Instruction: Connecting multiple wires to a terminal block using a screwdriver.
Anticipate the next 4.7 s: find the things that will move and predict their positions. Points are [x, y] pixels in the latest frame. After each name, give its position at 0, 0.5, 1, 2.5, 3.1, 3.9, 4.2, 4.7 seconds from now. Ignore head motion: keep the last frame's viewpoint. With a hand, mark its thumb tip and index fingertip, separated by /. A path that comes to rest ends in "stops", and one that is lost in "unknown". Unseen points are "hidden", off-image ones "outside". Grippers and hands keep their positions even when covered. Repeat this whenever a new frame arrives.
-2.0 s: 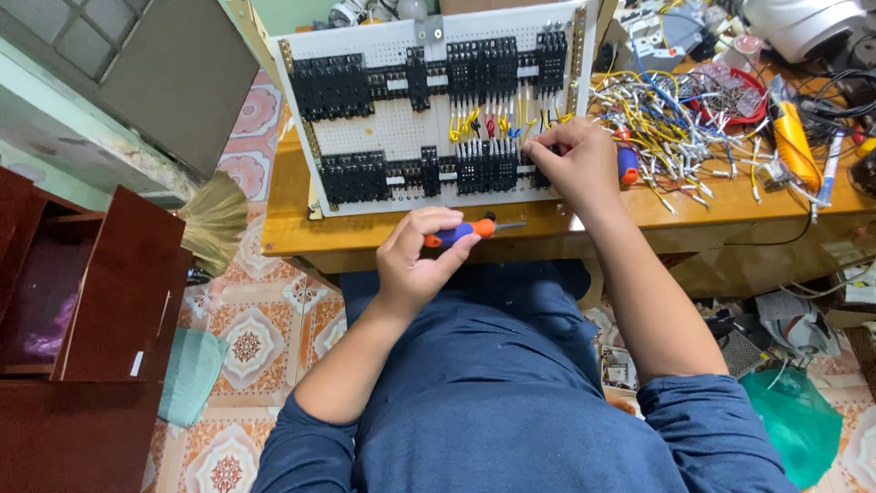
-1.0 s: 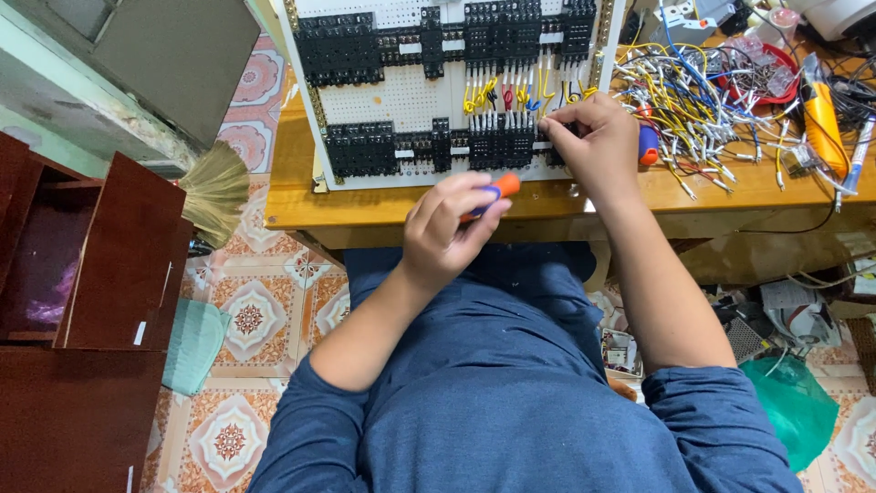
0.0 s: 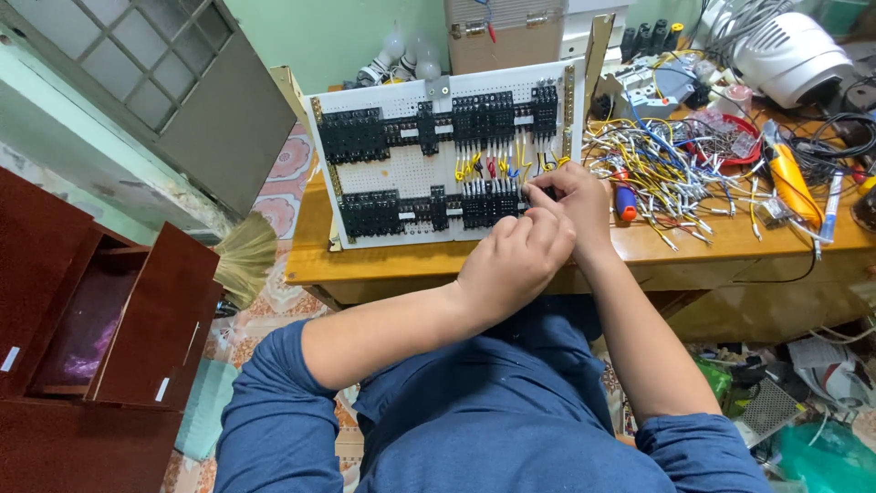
orange and blue screwdriver: [528, 218] [532, 221] hidden hidden [532, 228] [534, 229] [533, 235] [534, 241]
left hand: [546, 240]/[560, 218] [536, 235]/[546, 227] [539, 244]/[533, 205] [554, 247]/[537, 201] [540, 250]/[526, 201] [551, 239]/[534, 185] [552, 244]/[536, 206] [543, 244]/[537, 207]
right hand: [526, 189]/[530, 182] [529, 190]/[532, 182] [532, 187]/[534, 183] [527, 184]/[530, 188] [526, 184]/[527, 188] [526, 187]/[531, 185] [528, 188]/[532, 185] [549, 182]/[553, 177]

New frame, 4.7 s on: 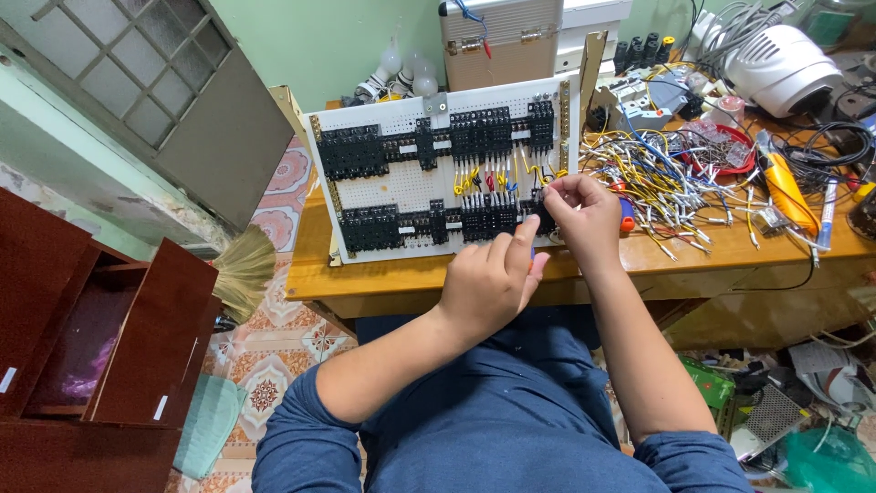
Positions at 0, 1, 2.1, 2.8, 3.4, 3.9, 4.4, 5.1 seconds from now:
orange and blue screwdriver: [532, 252] [474, 189] [484, 171] [486, 173] hidden hidden hidden [504, 176]
left hand: [542, 255]/[534, 218] [467, 198]/[465, 173] [472, 180]/[484, 160] [480, 180]/[488, 159] [518, 184]/[518, 165] [515, 172]/[524, 167] [514, 171]/[525, 167] [491, 180]/[492, 171]
right hand: [546, 193]/[550, 188] [553, 201]/[552, 201] [505, 137]/[516, 133] [527, 196]/[530, 191] [525, 195]/[533, 189] [531, 189]/[534, 185] [519, 178]/[542, 141] [519, 185]/[525, 163]

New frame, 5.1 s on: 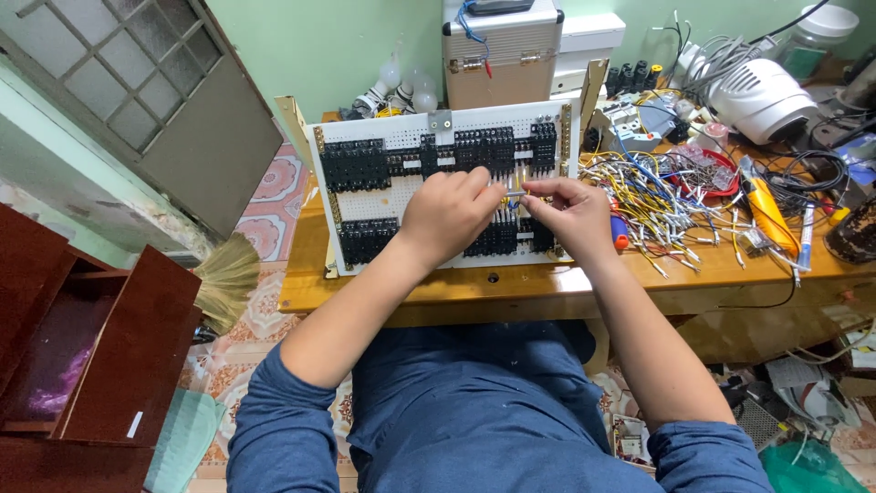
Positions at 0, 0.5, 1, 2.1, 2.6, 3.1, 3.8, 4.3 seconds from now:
orange and blue screwdriver: [506, 194] [419, 290] [434, 339] [446, 348] [449, 347] [449, 349] stops
yellow wire with white ends: [526, 179] [529, 186] [534, 187] [531, 192] [533, 180] [529, 187] [531, 197] [526, 198]
left hand: [494, 198]/[495, 189] [438, 289]/[438, 278] [447, 340]/[448, 332] [458, 353]/[459, 341] [462, 349]/[465, 341] [465, 352]/[466, 342] stops
right hand: [520, 203]/[526, 183] [528, 207]/[534, 192] [534, 200]/[541, 191] [531, 210]/[547, 212] [541, 199]/[541, 194] [533, 204]/[536, 200] [538, 228]/[541, 225] [536, 226]/[533, 210]

